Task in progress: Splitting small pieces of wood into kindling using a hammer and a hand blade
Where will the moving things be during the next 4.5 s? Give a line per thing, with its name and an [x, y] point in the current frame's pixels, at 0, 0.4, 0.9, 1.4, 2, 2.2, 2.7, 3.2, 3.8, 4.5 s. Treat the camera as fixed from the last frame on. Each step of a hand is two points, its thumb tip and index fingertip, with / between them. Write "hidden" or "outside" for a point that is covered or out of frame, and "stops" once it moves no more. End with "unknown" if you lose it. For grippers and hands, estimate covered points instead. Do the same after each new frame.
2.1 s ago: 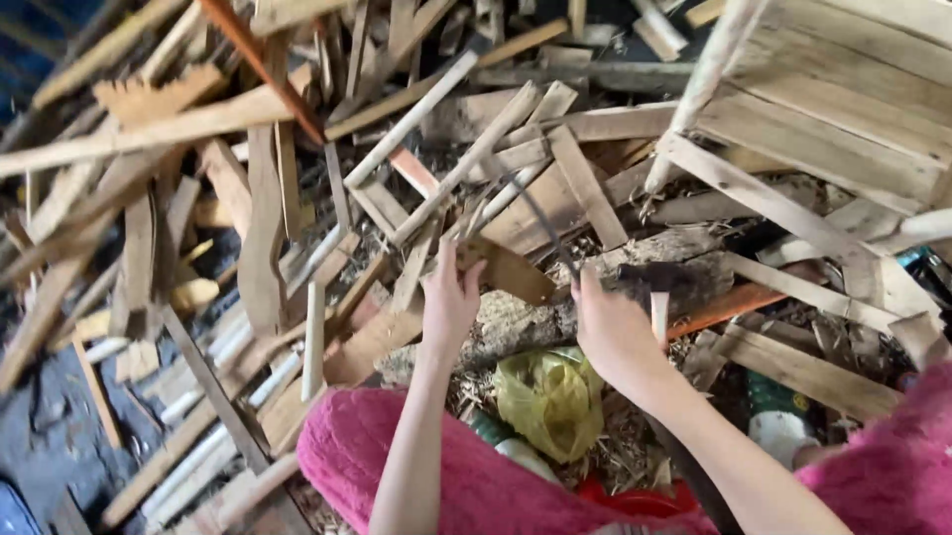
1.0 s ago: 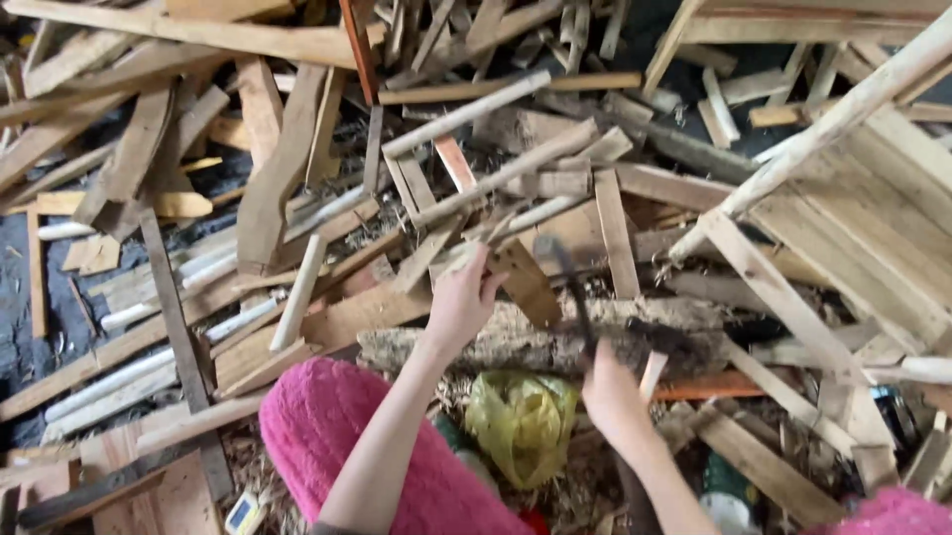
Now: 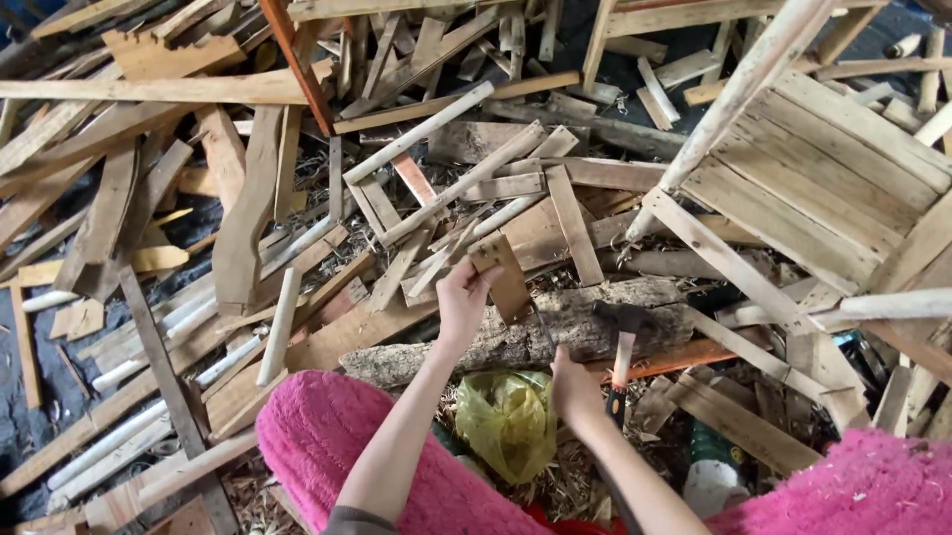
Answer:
short wooden slat with nail holes: [500, 276] [506, 280] [459, 287] [459, 353] [472, 325] [507, 311] [489, 292] [494, 285] [488, 298] [486, 293]
hooked billhook blade with dark handle: [559, 361] [560, 337] [563, 369] [565, 374] [576, 393] [576, 393] [576, 393] [566, 369] [552, 366] [547, 358]
left hand: [500, 269]/[494, 259] [501, 274]/[497, 273] [399, 262]/[388, 242] [363, 277]/[375, 266] [417, 257]/[418, 252] [430, 276]/[386, 244] [506, 298]/[502, 301] [475, 275]/[468, 258] [465, 292]/[461, 277] [458, 294]/[455, 289]
right hand: [552, 370]/[561, 354] [561, 361]/[565, 338] [548, 366]/[551, 361] [536, 354]/[554, 338] [539, 372]/[532, 355] [558, 344]/[552, 335] [566, 324]/[560, 344] [553, 360]/[554, 373] [551, 372]/[562, 370] [540, 368]/[540, 377]

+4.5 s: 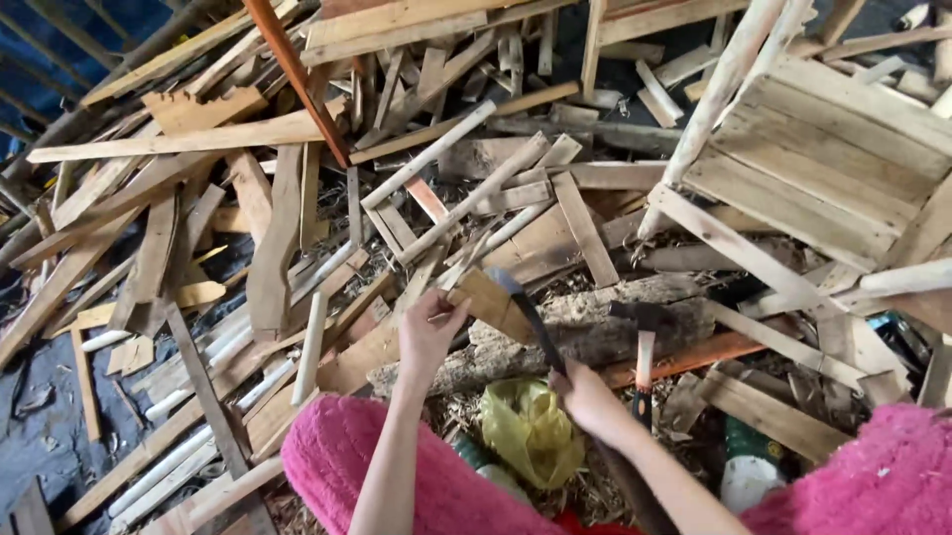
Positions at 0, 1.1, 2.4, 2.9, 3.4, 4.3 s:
hooked billhook blade with dark handle: [556, 364] [568, 343] [566, 375] [613, 280] [560, 383] [569, 400]
right hand: [553, 375]/[554, 385] [571, 379]/[575, 353] [583, 427]/[575, 359] [620, 425]/[641, 405] [569, 442]/[577, 414] [573, 454]/[573, 429]

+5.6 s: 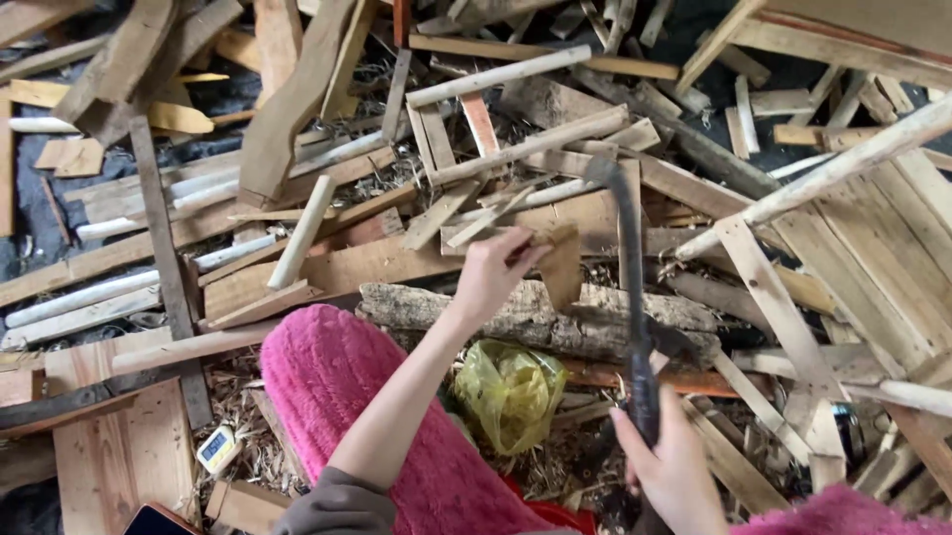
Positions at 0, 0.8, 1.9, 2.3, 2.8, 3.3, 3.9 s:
short wooden slat with nail holes: [559, 265] [567, 264] [577, 338] [605, 331] [591, 305] [548, 264] [551, 272]
hooked billhook blade with dark handle: [638, 327] [599, 380] [617, 420] [623, 444] [614, 420] [603, 400] [644, 374]
left hand: [539, 253]/[544, 235] [551, 251]/[553, 228] [536, 238]/[540, 242] [584, 341]/[640, 338] [566, 306]/[563, 298] [530, 254]/[526, 240] [530, 248]/[519, 236]
right hand: [617, 423]/[623, 405] [592, 433]/[595, 418] [618, 412]/[594, 412] [617, 396]/[610, 382] [607, 387]/[620, 373] [586, 405]/[595, 409] [624, 405]/[627, 393]

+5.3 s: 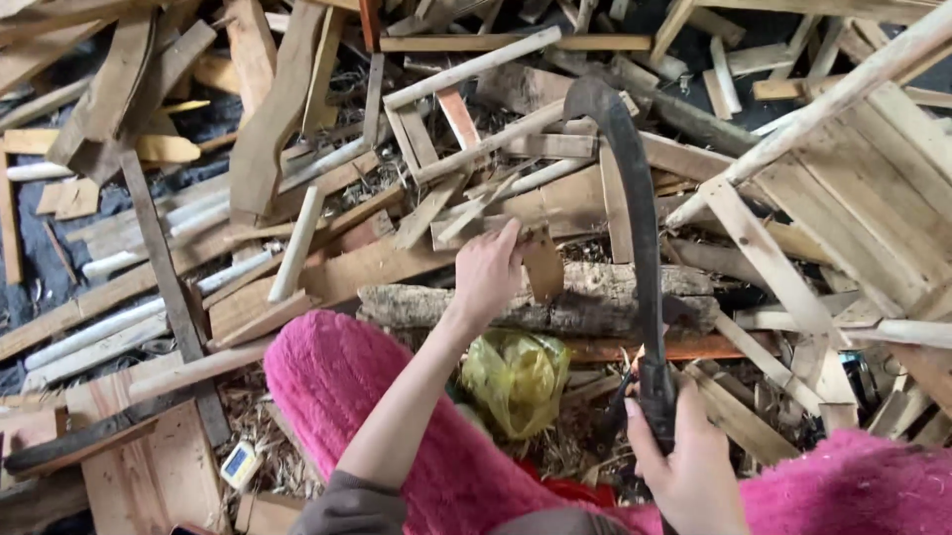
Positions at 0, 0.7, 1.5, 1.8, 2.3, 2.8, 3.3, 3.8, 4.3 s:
short wooden slat with nail holes: [541, 265] [540, 264] [533, 272] [521, 275] [517, 276] [530, 267] [544, 274] [528, 277] [533, 269]
hooked billhook blade with dark handle: [650, 305] [669, 296] [596, 361] [597, 364] [605, 366] [604, 364] [609, 366] [593, 366] [544, 399]
left hand: [510, 253]/[516, 231] [516, 250]/[516, 227] [526, 257]/[518, 245] [517, 258]/[507, 238] [524, 261]/[519, 255] [536, 264]/[532, 251] [550, 266]/[545, 252] [532, 256]/[522, 248] [541, 270]/[537, 262]
right hand: [622, 411]/[632, 397] [637, 402]/[638, 396] [597, 459]/[612, 392] [614, 483]/[631, 412] [632, 465]/[628, 418] [631, 485]/[639, 416] [627, 496]/[645, 424] [606, 471]/[621, 415] [601, 501]/[599, 442]

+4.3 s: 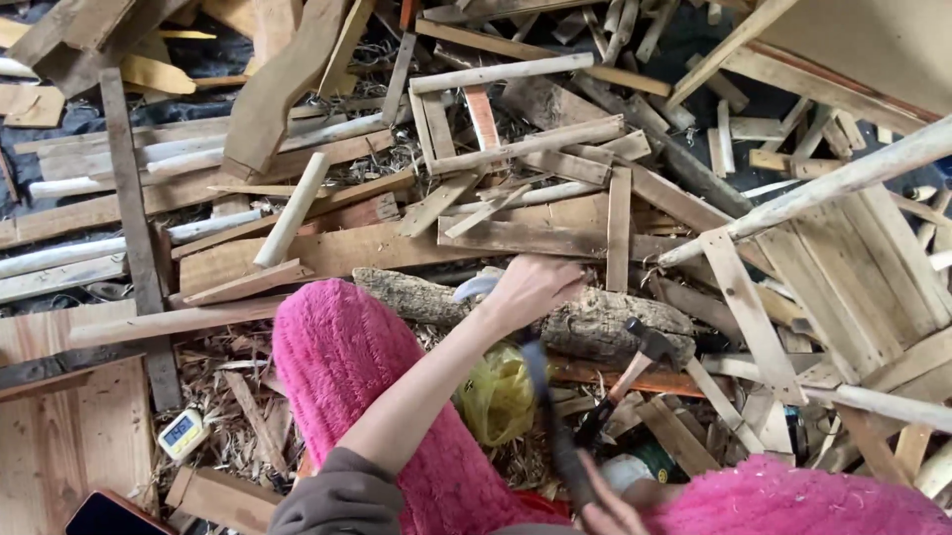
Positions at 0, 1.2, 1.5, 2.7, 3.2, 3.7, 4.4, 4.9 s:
short wooden slat with nail holes: [573, 278] [600, 260] [580, 258] [554, 228] [588, 220] [602, 300] [574, 269] [579, 276]
hooked billhook blade with dark handle: [544, 404] [612, 370] [601, 371] [620, 393] [611, 386] [651, 415] [618, 385] [615, 371]
left hand: [582, 280]/[577, 271] [510, 207]/[521, 190] [565, 273]/[545, 226] [533, 271]/[513, 261] [566, 268]/[570, 261] [641, 401]/[637, 344] [566, 243]/[566, 237] [575, 251]/[573, 226]
right hand: [591, 511]/[593, 454] [611, 451]/[630, 400] [598, 459]/[621, 399] [612, 461]/[636, 412] [609, 439]/[616, 429] [651, 398]/[647, 387] [603, 414]/[617, 403] [609, 432]/[633, 378]

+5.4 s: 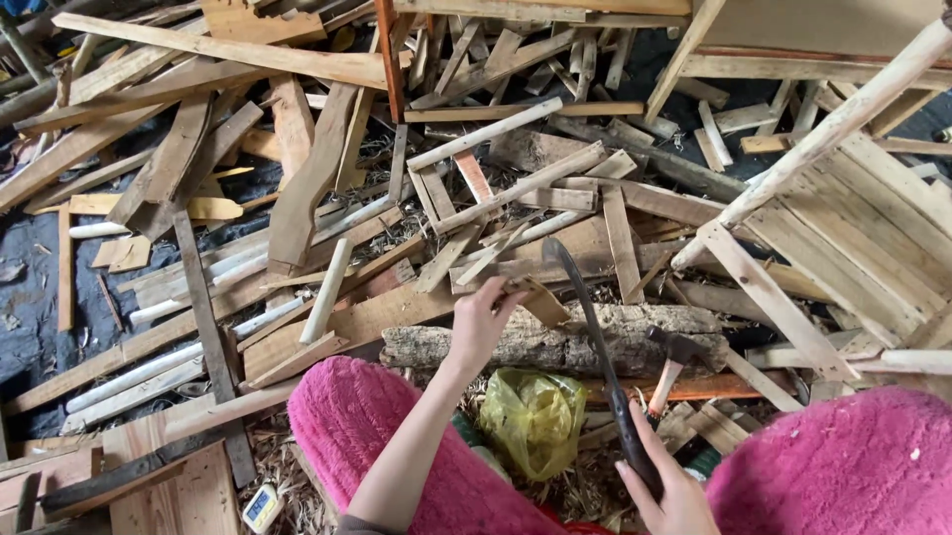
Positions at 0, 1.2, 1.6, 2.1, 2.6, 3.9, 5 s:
short wooden slat with nail holes: [540, 302] [541, 303] [534, 300] [533, 299] [527, 293] [511, 350] hidden
hooked billhook blade with dark handle: [611, 383] [594, 400] [588, 399] [581, 401] [596, 367] [604, 403] [771, 416]
left hand: [519, 295]/[513, 271] [528, 289]/[520, 260] [531, 284]/[526, 261] [531, 281]/[530, 269] [520, 280]/[512, 259] [473, 257]/[479, 259] [501, 331]/[484, 322]
right hand: [623, 473]/[639, 405] [603, 460]/[614, 399] [597, 461]/[611, 408] [586, 450]/[593, 401] [596, 436]/[618, 398] [607, 433]/[613, 459] outside/[751, 518]

